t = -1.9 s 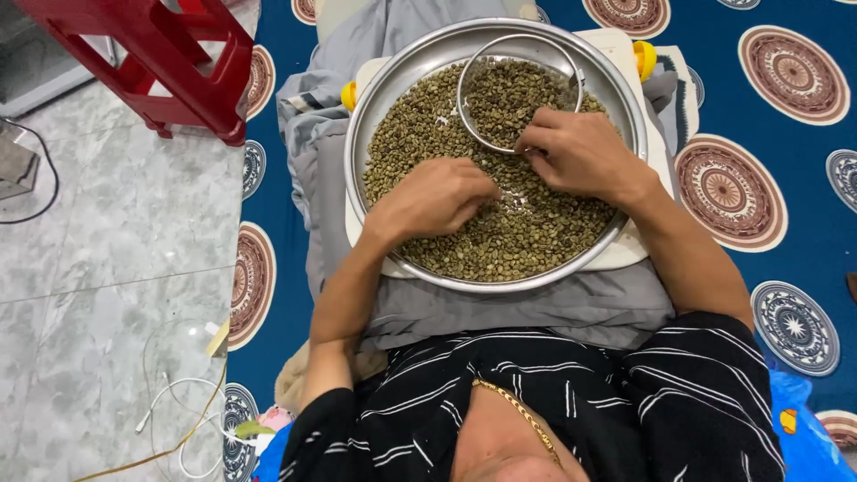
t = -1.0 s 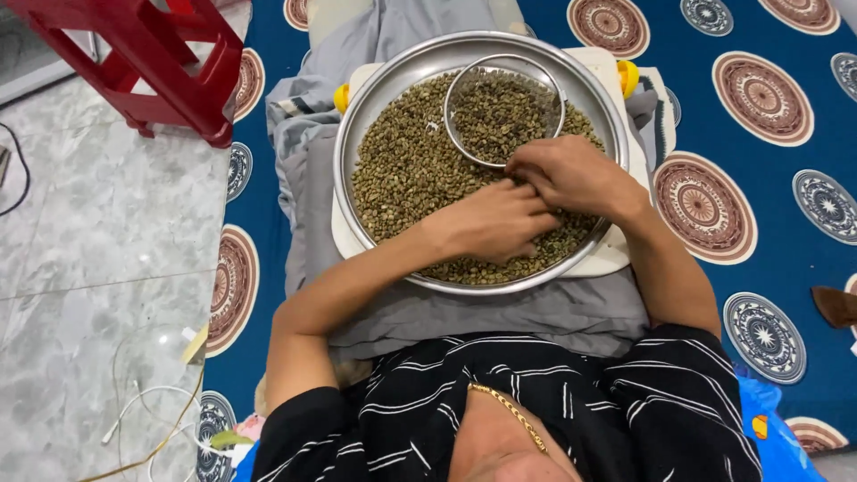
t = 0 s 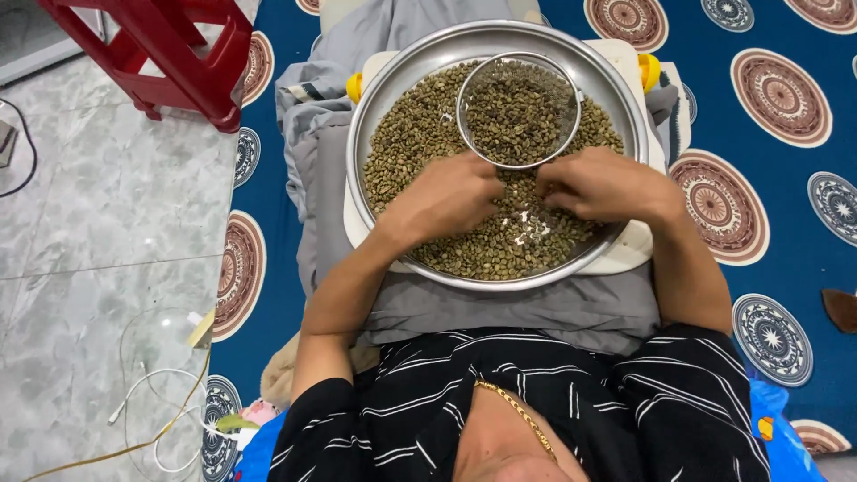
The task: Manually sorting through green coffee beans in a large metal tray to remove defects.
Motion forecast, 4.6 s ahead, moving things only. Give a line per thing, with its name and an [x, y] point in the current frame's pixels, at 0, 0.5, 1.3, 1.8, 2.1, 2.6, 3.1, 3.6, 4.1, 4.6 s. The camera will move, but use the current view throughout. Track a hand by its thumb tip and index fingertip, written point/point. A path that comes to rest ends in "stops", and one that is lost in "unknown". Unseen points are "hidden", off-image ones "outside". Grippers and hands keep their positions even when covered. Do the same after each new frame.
defective coffee bean: hidden hidden hidden [530, 187] [527, 125] hidden hidden hidden hidden hidden
defective coffee bean: hidden hidden hidden hidden [502, 201] [503, 138] hidden hidden hidden hidden
defective coffee bean: hidden hidden hidden hidden hidden hidden [504, 189] [509, 145] hidden hidden
left hand: [495, 203]/[497, 197] [475, 206]/[481, 208] [496, 216]/[498, 204] [487, 203]/[484, 203] [492, 207]/[491, 209] [492, 139]/[495, 141] [491, 189]/[490, 188] [490, 152]/[505, 145] [486, 209]/[491, 208] [482, 202]/[492, 204]
right hand: [557, 203]/[549, 197] [528, 208]/[527, 203] [525, 208]/[523, 203] [539, 190]/[538, 192] [534, 126]/[531, 123] [520, 215]/[517, 210] [531, 201]/[530, 199] [512, 208]/[510, 202] [509, 215]/[508, 204] [515, 214]/[522, 206]

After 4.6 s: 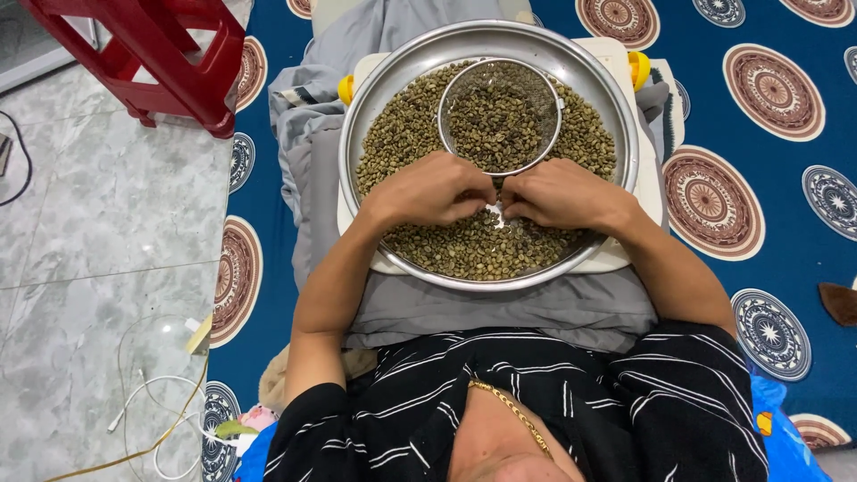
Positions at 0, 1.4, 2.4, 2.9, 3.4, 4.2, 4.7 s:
left hand: [477, 202]/[487, 203] [485, 202]/[487, 199] [483, 208]/[480, 204] [484, 206]/[485, 210] [486, 227]/[487, 217] [483, 143]/[503, 127] [475, 204]/[474, 206]
right hand: [510, 214]/[518, 206] [519, 203]/[520, 201] [510, 216]/[516, 213] [502, 211]/[500, 207] [510, 214]/[512, 209] [503, 227]/[496, 220] [504, 217]/[502, 212]

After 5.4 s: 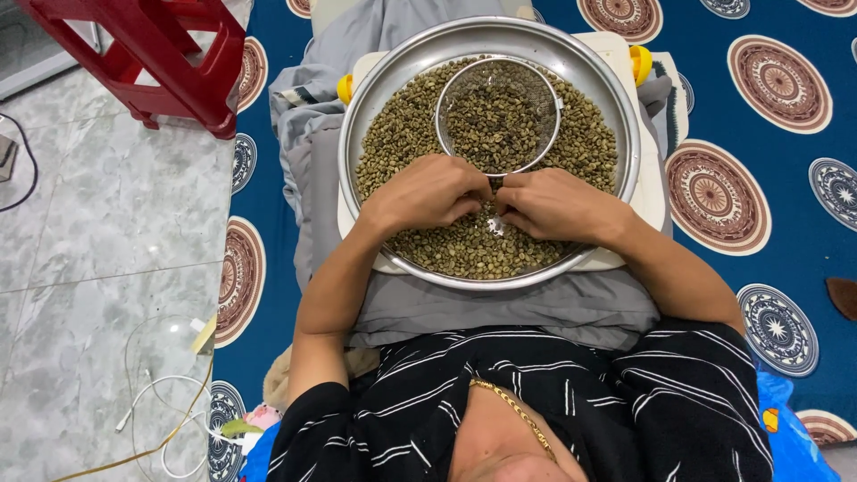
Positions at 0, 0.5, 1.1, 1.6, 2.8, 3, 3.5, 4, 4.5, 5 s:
left hand: [472, 202]/[479, 203] [472, 200]/[473, 201] [472, 142]/[481, 109] [470, 209]/[468, 207] [466, 208]/[469, 207] [486, 158]/[488, 160] [467, 212]/[472, 207] [468, 205]/[481, 205] [479, 212]/[466, 209] [480, 196]/[473, 191]
right hand: [512, 216]/[508, 210] [512, 213]/[508, 209] [506, 222]/[501, 211] [508, 215]/[503, 209] [515, 162]/[508, 153] [499, 223]/[501, 214] [502, 216]/[507, 209] [499, 217]/[504, 207] [504, 216]/[507, 210] [507, 206]/[502, 204]

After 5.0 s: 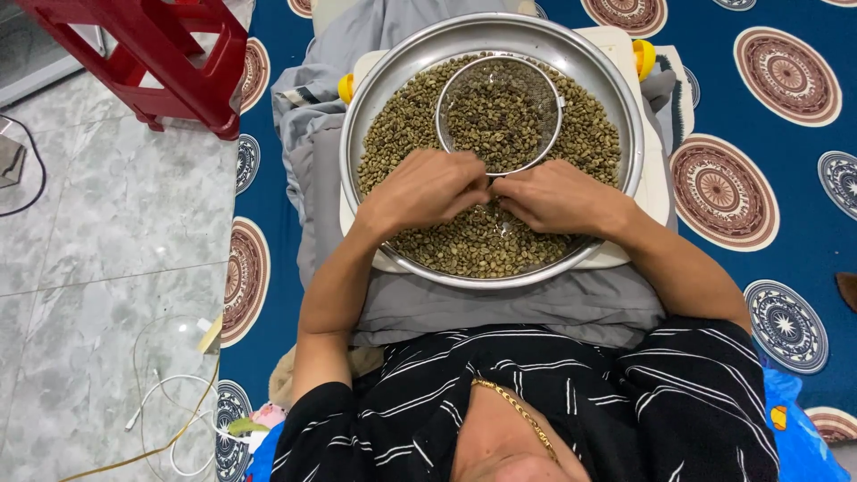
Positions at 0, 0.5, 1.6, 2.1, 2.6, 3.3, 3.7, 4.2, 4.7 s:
left hand: [482, 192]/[474, 188] [473, 223]/[475, 213] [470, 176]/[478, 171] [473, 207]/[473, 208] [472, 185]/[475, 190] [465, 198]/[470, 203] [478, 155]/[485, 154] [475, 195]/[480, 197] [470, 203]/[478, 205]
right hand: [510, 203]/[505, 201] [507, 216]/[503, 214] [509, 227]/[505, 212] [505, 213]/[510, 205] [526, 140]/[513, 125] [502, 207]/[501, 203] [509, 199]/[507, 195] [507, 203]/[513, 203] [502, 205]/[498, 191]

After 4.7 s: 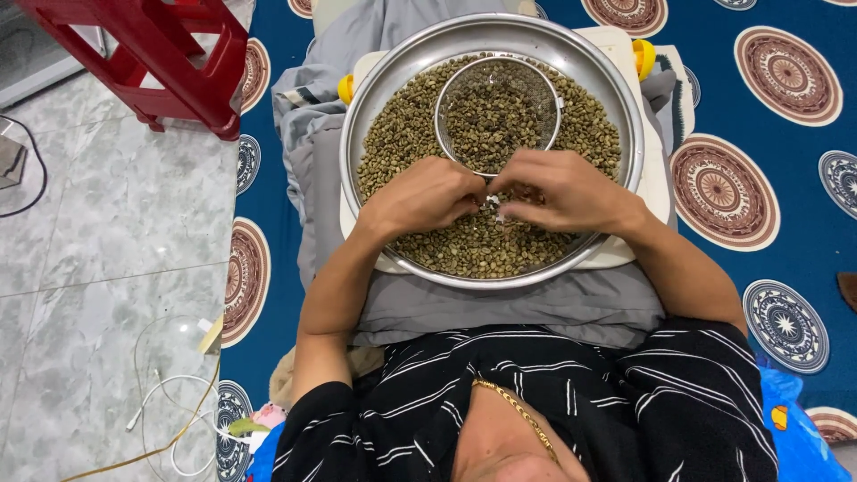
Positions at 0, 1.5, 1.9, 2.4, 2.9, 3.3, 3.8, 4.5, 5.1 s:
left hand: [470, 203]/[478, 206] [463, 130]/[480, 125] [469, 221]/[458, 204] [465, 207]/[466, 200] [473, 220]/[472, 220] [460, 213]/[461, 211] [465, 206]/[458, 202] [467, 209]/[463, 201] [470, 207]/[474, 207]
right hand: [502, 205]/[498, 191] [491, 203]/[490, 202] [493, 217]/[501, 205] [494, 214]/[497, 211] [504, 188]/[491, 184] [494, 210]/[492, 204] [484, 214]/[487, 198] [495, 198]/[496, 193] [499, 201]/[497, 195]

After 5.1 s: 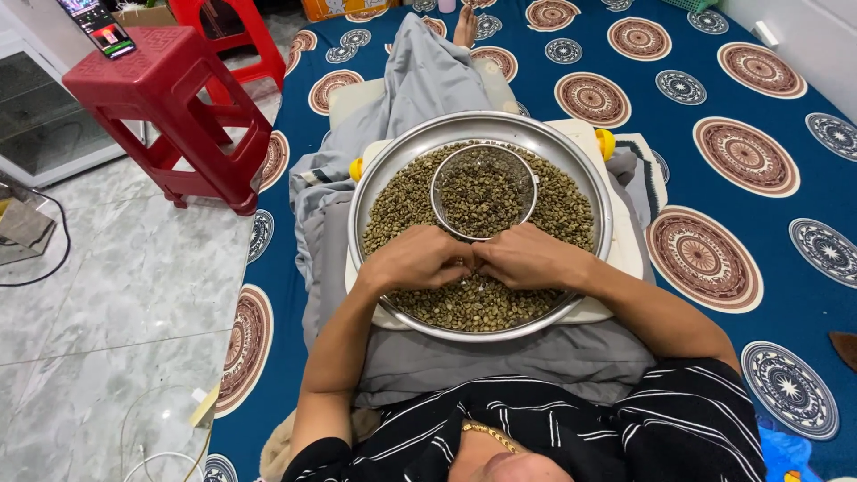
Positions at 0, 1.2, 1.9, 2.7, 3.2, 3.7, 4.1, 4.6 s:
left hand: [462, 271]/[465, 272] [457, 270]/[456, 266] [459, 239]/[460, 240] [455, 274]/[456, 261] [451, 264]/[452, 264] [454, 258]/[457, 265] [454, 260]/[457, 260] [455, 266]/[454, 264]
right hand: [488, 267]/[487, 262] [487, 267]/[488, 259] [482, 271]/[485, 266] [485, 271]/[487, 264] [483, 278]/[481, 267] [482, 275]/[484, 274] [487, 251]/[480, 249] [480, 291]/[481, 270]

